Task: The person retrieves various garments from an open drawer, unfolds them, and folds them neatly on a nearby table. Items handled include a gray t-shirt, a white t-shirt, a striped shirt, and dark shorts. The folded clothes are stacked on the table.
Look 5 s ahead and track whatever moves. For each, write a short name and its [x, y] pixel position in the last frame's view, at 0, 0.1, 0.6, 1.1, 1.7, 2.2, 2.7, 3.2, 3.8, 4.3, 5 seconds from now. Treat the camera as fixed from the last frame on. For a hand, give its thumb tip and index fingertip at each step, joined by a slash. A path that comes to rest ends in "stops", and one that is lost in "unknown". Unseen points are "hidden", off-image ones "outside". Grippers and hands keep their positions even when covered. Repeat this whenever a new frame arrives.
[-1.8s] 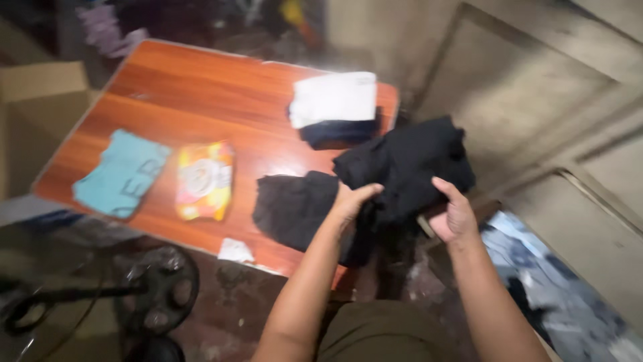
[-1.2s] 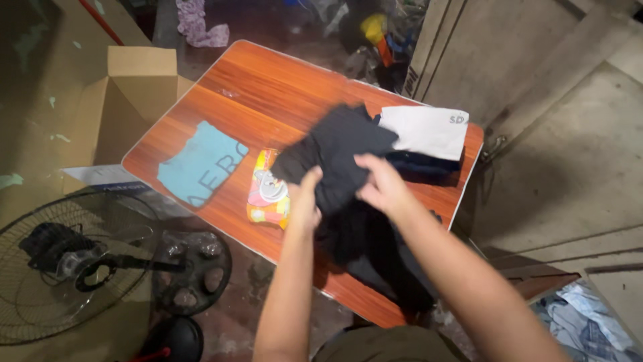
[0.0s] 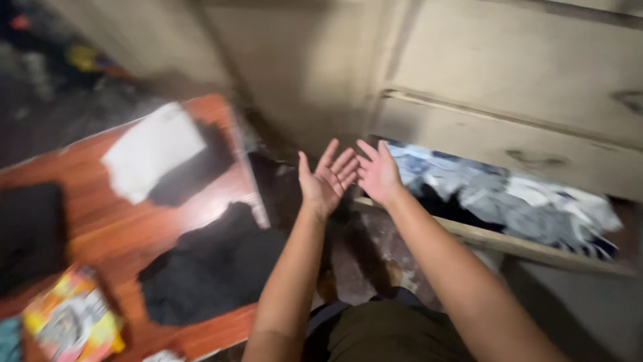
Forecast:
gray t-shirt: [522, 216] [522, 216] [522, 216] [505, 194] [501, 175] [452, 212] [267, 335] [385, 305] hidden outside [316, 335]
left hand: [299, 153]/[337, 141] [333, 150]/[371, 143] [406, 168]/[432, 176] [405, 171]/[428, 177] [420, 192]/[420, 184] [343, 173]/[341, 155] [169, 187]/[170, 191] [153, 164]/[143, 168] [364, 250]/[339, 165] [302, 193]/[302, 142] [200, 172]/[193, 130]
right hand: [383, 142]/[358, 141] [421, 150]/[395, 147] [451, 207]/[465, 207] [488, 223]/[510, 227] [481, 193]/[470, 189] [429, 157]/[417, 132] [431, 129]/[425, 109] outside [360, 18]/[344, 21] [337, 190]/[325, 160] [423, 55]/[393, 66]

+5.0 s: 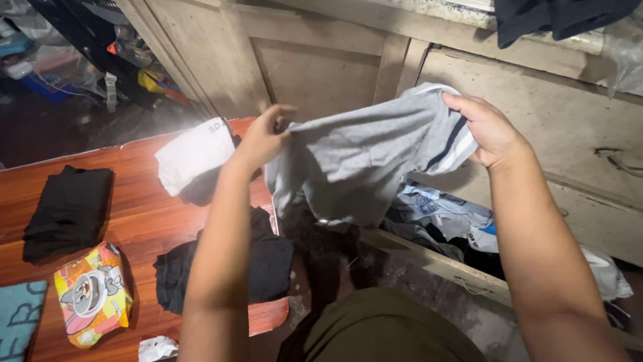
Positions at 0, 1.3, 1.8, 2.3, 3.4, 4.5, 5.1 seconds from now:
gray t-shirt: [367, 156] [337, 102] [317, 113] [322, 140] [423, 126] [400, 189] [376, 138]
right hand: [449, 96]/[430, 100] [418, 52]/[409, 45] [348, 71]/[346, 62] [327, 84]/[325, 61] [491, 1]/[471, 2] [443, 107]/[388, 135] [418, 136]/[394, 151]

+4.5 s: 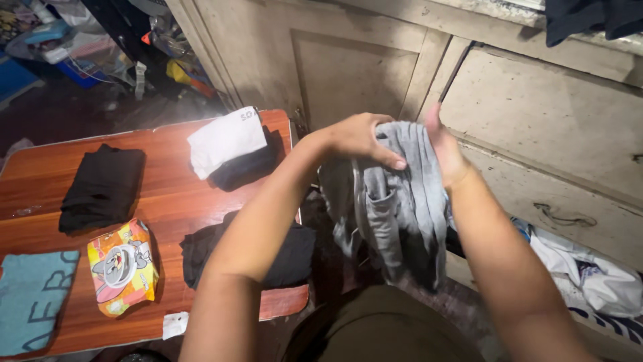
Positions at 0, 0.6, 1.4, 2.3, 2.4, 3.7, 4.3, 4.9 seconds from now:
gray t-shirt: [400, 196] [371, 143] [390, 154] [54, 170] [34, 170] [136, 190] stops
white t-shirt with blue print: [598, 284] [598, 284] [598, 284] [598, 284] [598, 284] [598, 284] [598, 284] [630, 268]
left hand: [399, 170]/[393, 132] [389, 118]/[366, 113] [363, 129]/[364, 134] outside outside [261, 176]/[289, 162] [465, 226]/[491, 239] [460, 233]/[486, 241]
right hand: [435, 106]/[381, 138] [412, 135]/[389, 150] [403, 158]/[374, 150] [199, 172]/[184, 178] [183, 189]/[176, 207] [332, 161]/[308, 160] [533, 277]/[507, 258] [533, 284]/[534, 290]

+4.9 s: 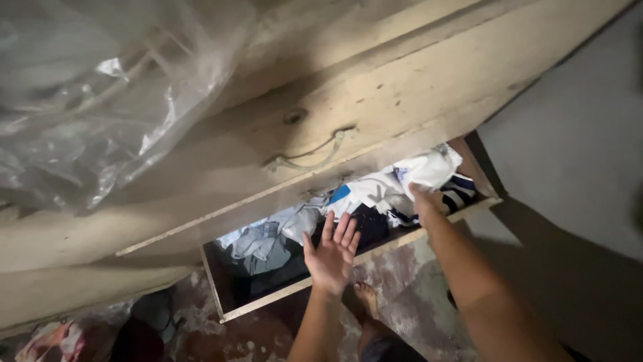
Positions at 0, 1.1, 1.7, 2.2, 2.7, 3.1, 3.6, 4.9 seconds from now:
white t-shirt with blue print: [427, 171] [293, 359] outside hidden hidden outside outside outside
left hand: [303, 233]/[333, 212] [252, 311]/[299, 280] outside unknown
right hand: [411, 184]/[417, 186] outside outside unknown

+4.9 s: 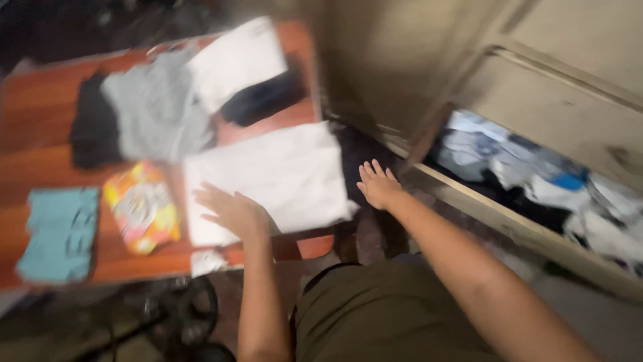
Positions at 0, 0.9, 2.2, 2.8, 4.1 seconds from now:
white lace garment: [608, 229] [608, 229] [621, 243] [550, 229] [534, 198]
left hand: [242, 192]/[206, 183] [547, 229]/[545, 195] [554, 202]/[548, 196] [538, 207]/[538, 218] [502, 196]/[507, 200]
right hand: [359, 184]/[362, 166] [546, 230]/[549, 230] [584, 237]/[581, 232] [542, 242]/[532, 225] [620, 282]/[622, 260]

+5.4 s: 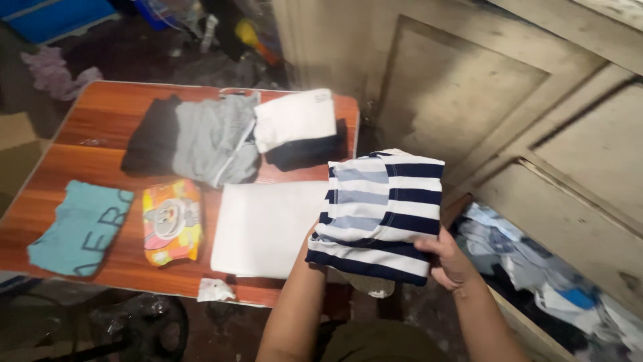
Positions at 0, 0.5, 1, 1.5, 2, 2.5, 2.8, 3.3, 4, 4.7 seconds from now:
white lace garment: [370, 286] [285, 262] [199, 113] [219, 123] [219, 123] [219, 123] [219, 123] hidden hidden hidden
navy and white striped shirt: [378, 216] [305, 202] [262, 99] [275, 114] [278, 103] [278, 103] [278, 103] hidden hidden hidden
left hand: [329, 192]/[360, 194] [255, 172]/[299, 176] [158, 122]/[187, 107] [277, 125]/[270, 106] [274, 126]/[258, 100] [371, 130]/[363, 97] [466, 193]/[475, 159] [486, 267]/[492, 263] [477, 272]/[480, 269] [441, 255]/[439, 254]
right hand: [420, 241]/[412, 211] [341, 186]/[331, 187] [292, 111]/[284, 108] [300, 139]/[304, 147] [310, 138]/[334, 147] [409, 119]/[401, 115] [490, 184]/[465, 179] [556, 329]/[560, 319] [547, 334]/[544, 334] [538, 336]/[536, 335]

